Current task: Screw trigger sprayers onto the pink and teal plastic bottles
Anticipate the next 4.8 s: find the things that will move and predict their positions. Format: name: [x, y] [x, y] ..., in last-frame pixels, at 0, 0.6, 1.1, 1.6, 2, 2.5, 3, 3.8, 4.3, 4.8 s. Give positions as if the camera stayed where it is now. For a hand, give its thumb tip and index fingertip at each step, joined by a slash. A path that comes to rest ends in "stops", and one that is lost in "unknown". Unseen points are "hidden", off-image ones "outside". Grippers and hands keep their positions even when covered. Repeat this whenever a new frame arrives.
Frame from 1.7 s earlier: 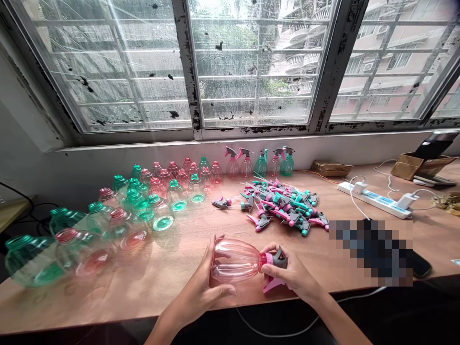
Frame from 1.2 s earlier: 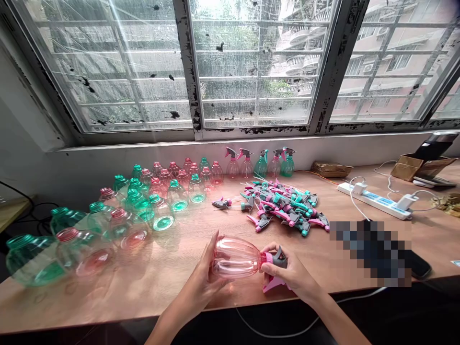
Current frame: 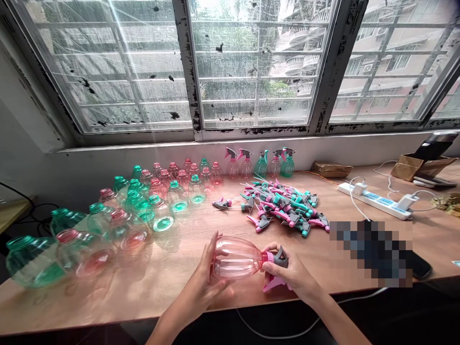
left hand: [230, 275]/[216, 233] [229, 274]/[216, 232] [231, 279]/[217, 233] [233, 280]/[220, 235] [234, 285]/[214, 233] [233, 282]/[215, 233] [235, 286]/[215, 234] [232, 280]/[217, 233] stops

